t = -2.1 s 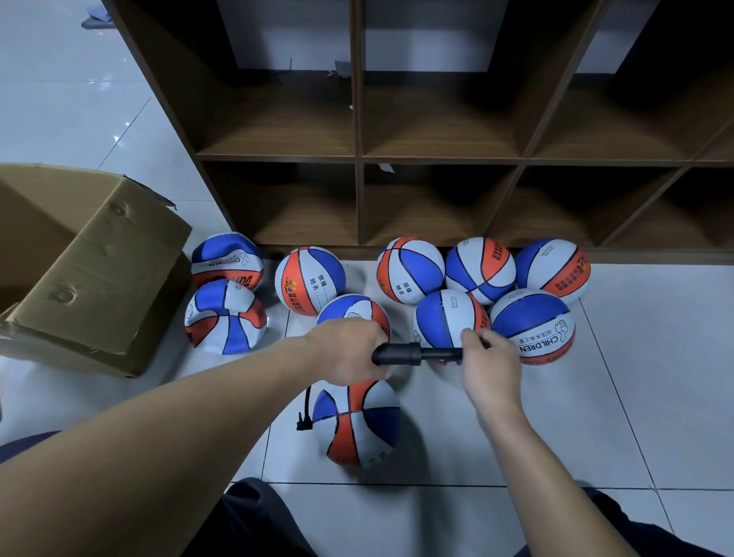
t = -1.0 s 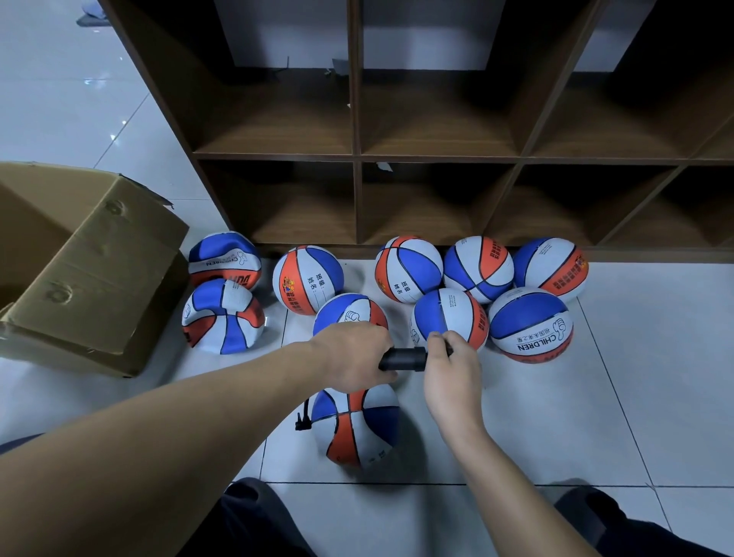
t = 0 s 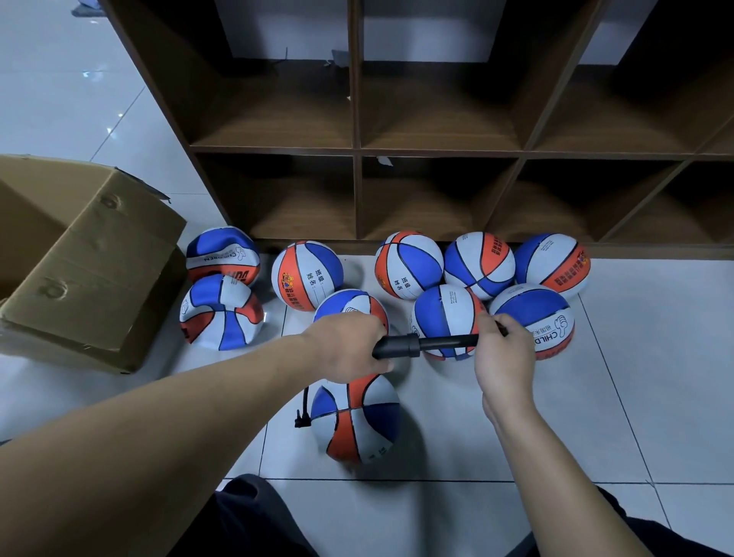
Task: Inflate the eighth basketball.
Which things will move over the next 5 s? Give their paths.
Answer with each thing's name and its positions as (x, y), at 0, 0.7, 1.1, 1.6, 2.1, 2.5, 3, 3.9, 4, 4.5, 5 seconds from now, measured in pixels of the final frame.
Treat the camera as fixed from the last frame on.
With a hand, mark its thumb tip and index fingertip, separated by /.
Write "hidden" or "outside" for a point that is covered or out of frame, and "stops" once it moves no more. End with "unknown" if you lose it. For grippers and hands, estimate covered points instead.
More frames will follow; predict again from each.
right hand: (483, 315)/(475, 331) (433, 334)/(435, 360) (471, 332)/(477, 347) (488, 327)/(490, 347) (444, 332)/(443, 358) (441, 331)/(441, 353) (514, 322)/(525, 341) (442, 328)/(441, 354) (437, 327)/(442, 352) (498, 315)/(503, 334) (459, 321)/(459, 346)

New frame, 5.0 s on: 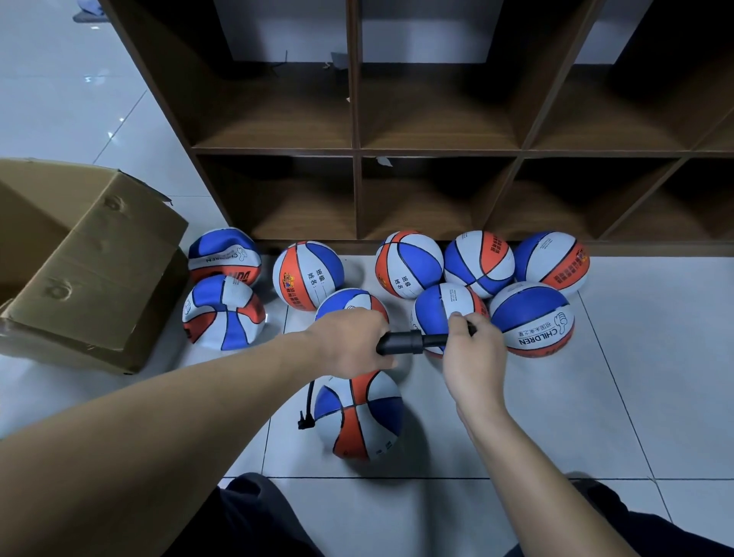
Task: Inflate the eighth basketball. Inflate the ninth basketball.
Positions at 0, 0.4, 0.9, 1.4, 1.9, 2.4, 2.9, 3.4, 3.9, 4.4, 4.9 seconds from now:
black hand pump with hose: (388, 343) (389, 349) (376, 339) (386, 347) (381, 350) (329, 342) (327, 366) (370, 377) (384, 377) (397, 387) (394, 330)
blue, white and orange basketball: (359, 413) (359, 413) (359, 413) (359, 413) (359, 413) (359, 413) (386, 430) (403, 415) (406, 406) (415, 417) (430, 418)
left hand: (393, 354)/(371, 354) (399, 361)/(371, 358) (381, 358)/(354, 354) (388, 355)/(370, 357) (384, 359)/(366, 362) (331, 356)/(314, 358) (322, 381)/(310, 377) (376, 400)/(368, 395) (392, 396)/(381, 390) (384, 407)/(386, 405) (389, 354)/(381, 349)
right hand: (458, 318)/(458, 342) (439, 323)/(435, 350) (494, 310)/(506, 336) (471, 322)/(472, 344) (415, 321)/(415, 341) (348, 386)/(334, 392) (366, 452)/(390, 378) (402, 414)/(419, 369) (375, 439)/(399, 384) (387, 448)/(411, 399) (410, 453)/(433, 366)

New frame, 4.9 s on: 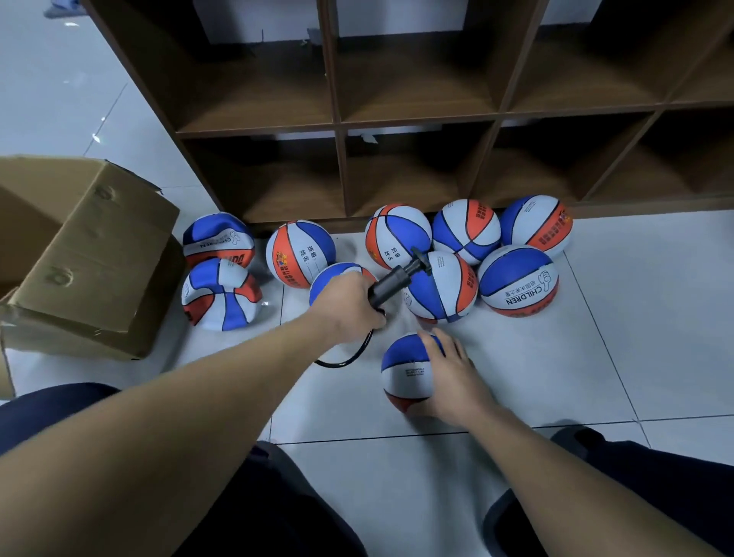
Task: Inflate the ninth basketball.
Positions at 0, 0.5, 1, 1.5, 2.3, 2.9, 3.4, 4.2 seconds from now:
black hand pump with hose: (381, 292) (463, 253) (489, 262) (474, 255) (166, 271) (129, 274) (157, 232) (313, 234)
blue, white and orange basketball: (422, 374) (568, 353) (608, 276) (596, 269) hidden hidden hidden (595, 283)
deflated blue, white and orange basketball: (221, 294) (221, 294) (221, 294) (221, 294) (221, 294) (229, 301) (248, 303) (378, 303)
left hand: (378, 314)/(369, 310) (464, 284)/(449, 275) (496, 288)/(485, 281) (479, 279)/(469, 271) (187, 298)/(177, 293) (149, 294)/(142, 292) (182, 253)/(180, 248) (345, 255)/(334, 249)
right hand: (404, 407)/(422, 327) (538, 374)/(568, 305) (574, 296)/(621, 243) (579, 285)/(607, 238) (259, 284)/(272, 280) (198, 309)/(224, 270) (195, 315)/(251, 277) (337, 300)/(377, 267)

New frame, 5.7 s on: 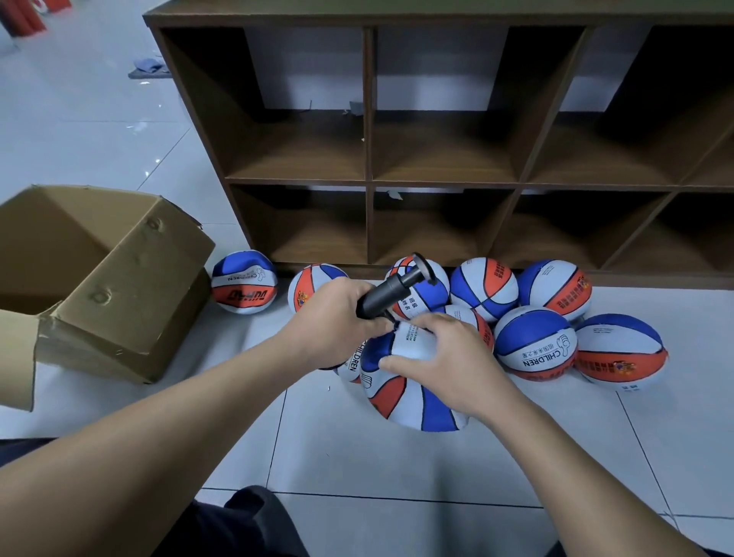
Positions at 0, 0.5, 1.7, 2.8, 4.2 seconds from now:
black hand pump with hose: (374, 302) (372, 307) (363, 351) (370, 368) (379, 367)
deflated blue, white and orange basketball: (415, 377) (418, 384) (403, 431) stops
left hand: (389, 322)/(382, 319) (385, 325)/(371, 324) (365, 372)/(354, 372) (373, 377)/(358, 375) (381, 374)/(362, 374)
right hand: (380, 359)/(405, 324) (388, 346)/(402, 330) (385, 424)/(393, 400) (400, 333)/(410, 369) (432, 336)/(436, 364)

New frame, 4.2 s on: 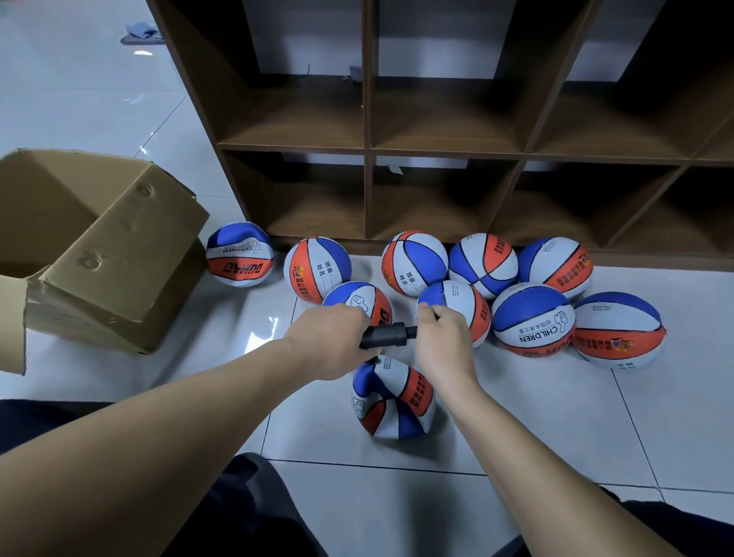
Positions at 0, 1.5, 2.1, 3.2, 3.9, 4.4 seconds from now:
right hand: (427, 306)/(430, 334) (447, 309)/(454, 331) (417, 313)/(420, 340) (467, 314)/(470, 332) (422, 319)/(424, 343) (435, 329)/(445, 342)

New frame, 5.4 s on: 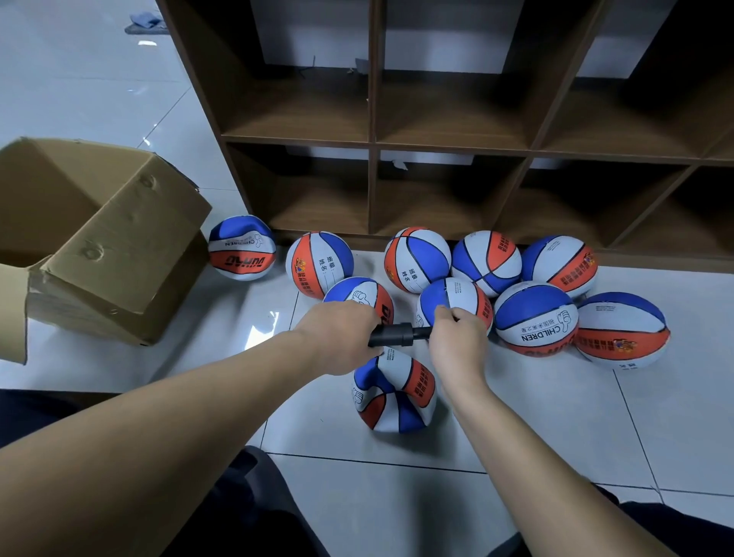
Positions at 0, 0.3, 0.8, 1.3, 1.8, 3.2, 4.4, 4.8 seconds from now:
right hand: (443, 316)/(448, 335) (425, 315)/(427, 339) (435, 316)/(446, 334) (485, 306)/(492, 320) (449, 310)/(451, 330) (480, 293)/(483, 315) (415, 317)/(423, 338) (469, 310)/(477, 322)

